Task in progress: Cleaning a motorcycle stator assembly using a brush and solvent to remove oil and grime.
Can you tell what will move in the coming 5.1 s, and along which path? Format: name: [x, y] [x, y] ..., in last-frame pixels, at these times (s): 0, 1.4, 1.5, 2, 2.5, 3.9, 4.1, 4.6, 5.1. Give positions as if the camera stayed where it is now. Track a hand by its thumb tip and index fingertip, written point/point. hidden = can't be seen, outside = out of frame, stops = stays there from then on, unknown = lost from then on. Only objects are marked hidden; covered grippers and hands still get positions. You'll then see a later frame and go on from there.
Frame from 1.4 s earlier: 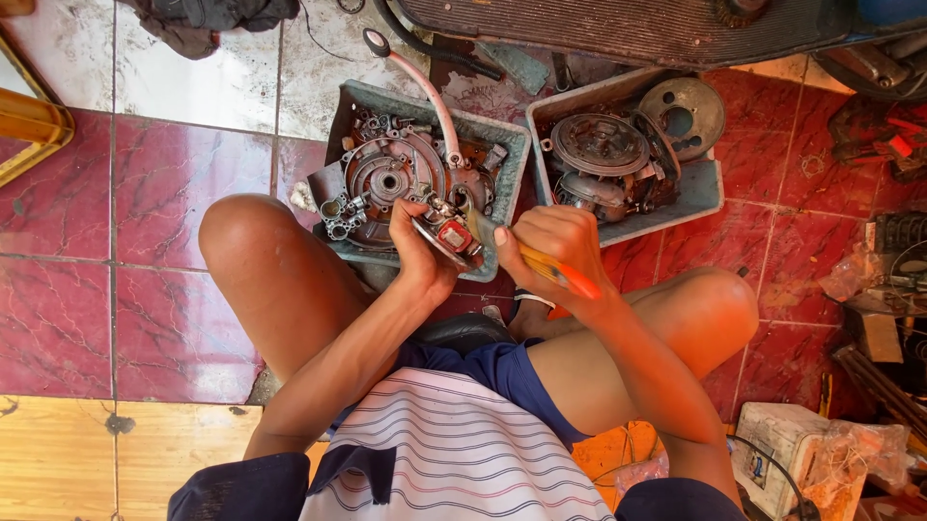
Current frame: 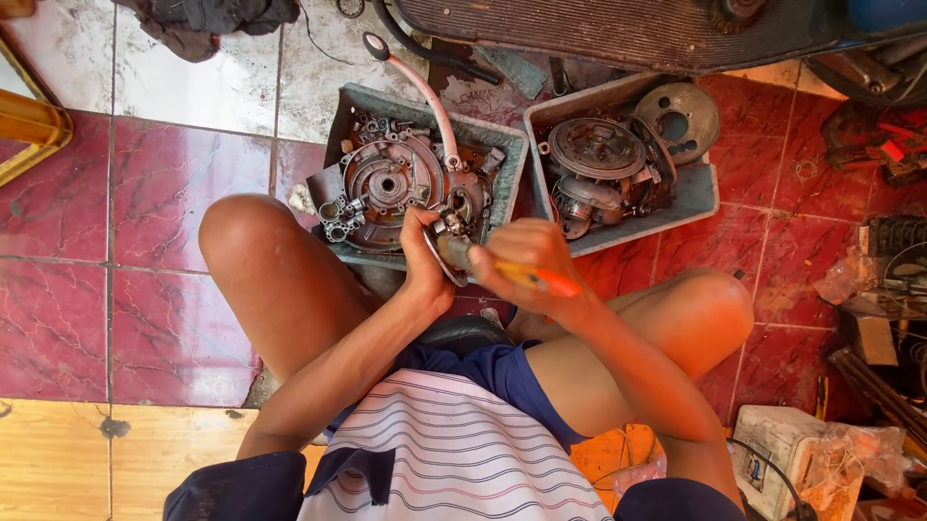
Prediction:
round stator plate with copper coils: [452, 249] [466, 258] [466, 256] [469, 253] [473, 267] [467, 253] [465, 246] [459, 240] [437, 225]
yellow paintbrush with orange tip: [516, 272] [539, 242] [540, 232] [556, 227] [551, 220] [509, 257] [509, 264] [507, 285] [516, 282]
left hand: [434, 212]/[447, 220] [447, 220]/[466, 221] [451, 223]/[465, 222] [447, 240]/[479, 204] [457, 228]/[490, 216] [444, 212]/[475, 218] [436, 206]/[476, 215] [423, 203]/[466, 203] [384, 194]/[443, 177]
right hand: [475, 249]/[494, 278] [502, 217]/[525, 257] [514, 207]/[533, 248] [526, 213]/[528, 244] [523, 209]/[524, 238] [473, 248]/[494, 280] [472, 241]/[486, 282] [467, 261]/[498, 299] [480, 255]/[506, 292]

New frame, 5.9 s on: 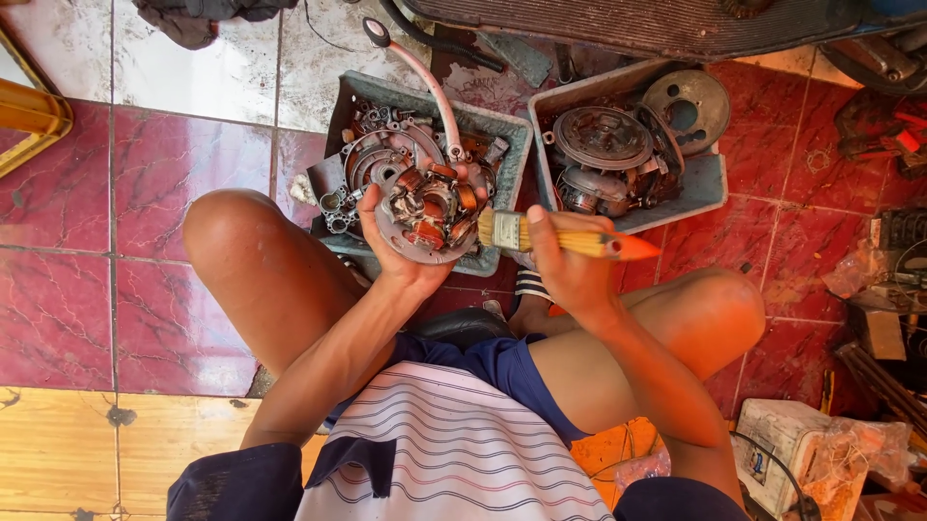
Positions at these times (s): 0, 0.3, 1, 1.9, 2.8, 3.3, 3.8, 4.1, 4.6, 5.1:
round stator plate with copper coils: [430, 213] [422, 200] [422, 202] [444, 213] [450, 253] [446, 251] [446, 246] [448, 246] [463, 257] [467, 264]
yellow paintbrush with orange tip: [565, 239] [556, 225] [542, 230] [570, 222] [568, 219] [558, 224] [563, 236] [550, 242] [560, 228] [562, 235]
left hand: [377, 185]/[430, 157] [362, 177]/[424, 140] [360, 186]/[418, 143] [384, 170]/[460, 135] [401, 207]/[486, 176] [394, 209]/[472, 177] [394, 205]/[470, 172] [396, 206]/[466, 174] [418, 215]/[490, 189] [427, 218]/[498, 197]
right hand: [534, 206]/[534, 252] [532, 194]/[514, 251] [521, 206]/[515, 258] [545, 205]/[530, 237] [542, 206]/[537, 233] [535, 202]/[531, 242] [537, 212]/[529, 248] [519, 215]/[526, 261] [535, 204]/[531, 243] [537, 208]/[563, 250]

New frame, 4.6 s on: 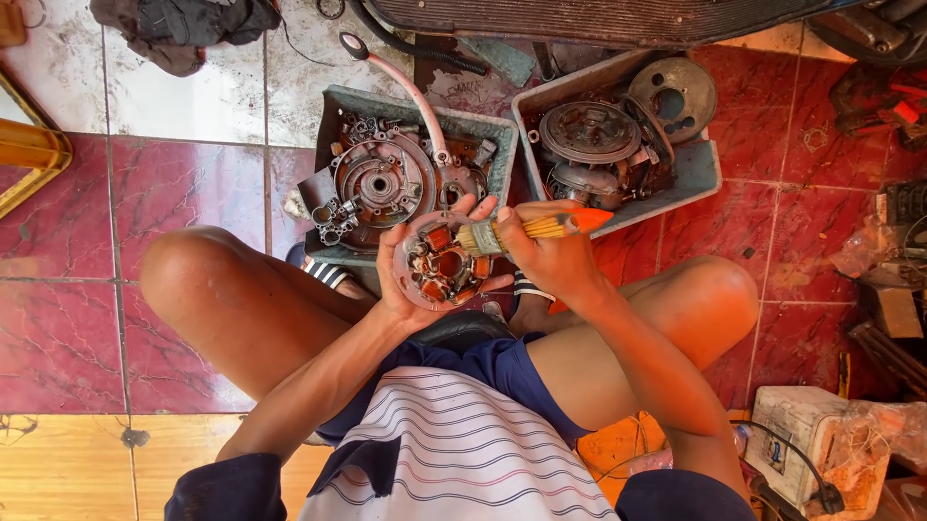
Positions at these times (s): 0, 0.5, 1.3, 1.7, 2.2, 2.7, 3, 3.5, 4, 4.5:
round stator plate with copper coils: [443, 262] [449, 269] [464, 288] [455, 274] [430, 257] [424, 259] [419, 259] [440, 274] [446, 285] [457, 289]
yellow paintbrush with orange tip: [533, 227] [533, 235] [520, 221] [542, 223] [541, 252] [537, 267] [531, 279] [559, 246] [558, 215] [542, 229]
left hand: [394, 224]/[467, 193] [404, 227]/[476, 201] [443, 243]/[486, 238] [416, 238]/[484, 225] [375, 232]/[454, 184] [368, 231]/[451, 180] [358, 235]/[447, 174] [388, 241]/[473, 199] [398, 251]/[485, 214] [417, 252]/[492, 235]
right hand: [506, 205]/[507, 244] [506, 210]/[537, 249] [504, 209]/[516, 242] [511, 201]/[531, 242] [504, 217]/[526, 258] [505, 240]/[506, 262] [504, 259]/[505, 267] [531, 214]/[530, 257] [526, 201]/[531, 242] [507, 210]/[514, 252]

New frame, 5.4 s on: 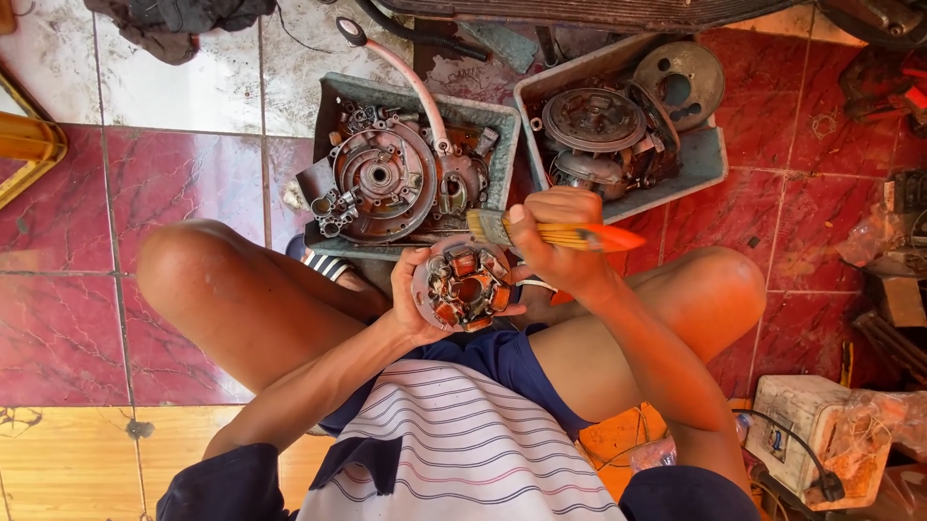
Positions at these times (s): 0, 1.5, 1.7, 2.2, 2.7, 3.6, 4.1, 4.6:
round stator plate with copper coils: [462, 285] [464, 270] [463, 270] [463, 268] [467, 264] [467, 263] [475, 267] [477, 277]
yellow paintbrush with orange tip: [553, 234] [526, 242] [523, 243] [515, 241] [512, 246] [515, 235] [527, 236] [552, 230]
left hand: [430, 235]/[494, 233] [431, 230]/[493, 212] [433, 229]/[493, 211] [434, 227]/[492, 209] [437, 226]/[492, 207] [435, 224]/[491, 204] [447, 229]/[494, 211] [451, 229]/[501, 226]
right hand: [515, 198]/[544, 246] [494, 219]/[531, 254] [490, 217]/[528, 253] [487, 215]/[522, 255] [485, 222]/[507, 256] [496, 212]/[521, 249] [505, 208]/[531, 248] [507, 209]/[527, 250]

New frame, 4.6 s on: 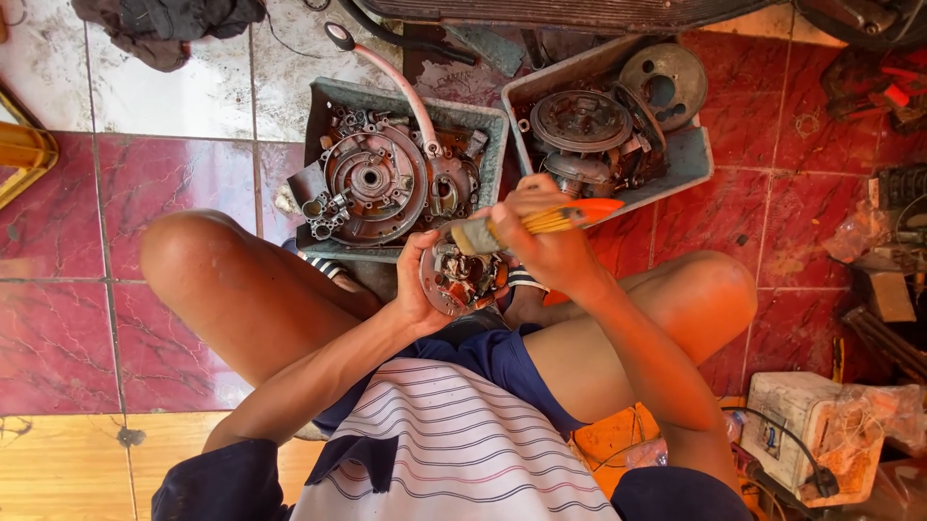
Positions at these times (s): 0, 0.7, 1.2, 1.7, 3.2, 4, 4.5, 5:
round stator plate with copper coils: [463, 274] [455, 264] [457, 263] [460, 269] [425, 188] [425, 204] [437, 218] [447, 227]
yellow paintbrush with orange tip: [533, 223] [499, 244] [501, 236] [479, 246] [472, 243] [482, 226] [457, 224] [492, 193]
left hand: [436, 226]/[486, 222] [438, 235]/[474, 210] [432, 232]/[467, 210] [445, 225]/[461, 217] [386, 168]/[408, 144] [390, 183]/[415, 143] [404, 181]/[442, 164] [402, 188]/[451, 180]
right hand: [487, 202]/[509, 243] [464, 237]/[492, 265] [465, 221]/[498, 257] [457, 222]/[490, 257] [426, 219]/[466, 247] [429, 200]/[449, 238] [411, 202]/[455, 233] [452, 166]/[472, 211]

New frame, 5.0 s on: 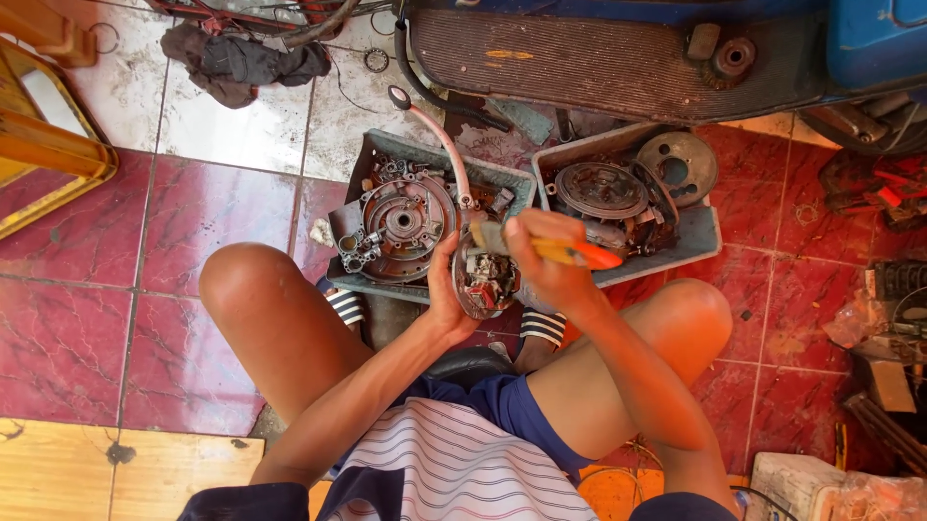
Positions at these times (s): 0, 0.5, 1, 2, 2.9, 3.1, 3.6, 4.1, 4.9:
round stator plate with copper coils: [485, 274] [491, 287] [473, 270] [472, 255] [491, 282] [500, 304] [489, 308] [493, 300] [495, 296]
yellow paintbrush with orange tip: [545, 247] [525, 248] [497, 271] [570, 250] [561, 276] [558, 267] [533, 293] [526, 279] [527, 245]
left hand: [451, 234]/[493, 231] [458, 247]/[506, 252] [435, 234]/[473, 222] [422, 228]/[467, 205] [461, 247]/[503, 235] [469, 257]/[524, 257] [463, 256]/[515, 269] [466, 256]/[509, 261] [457, 249]/[513, 258]
right hand: [513, 220]/[522, 261] [500, 226]/[508, 270] [467, 246]/[486, 279] [548, 227]/[542, 231] [524, 251]/[511, 232] [512, 275]/[504, 242] [500, 292]/[491, 291] [489, 263]/[490, 275] [503, 229]/[510, 254]

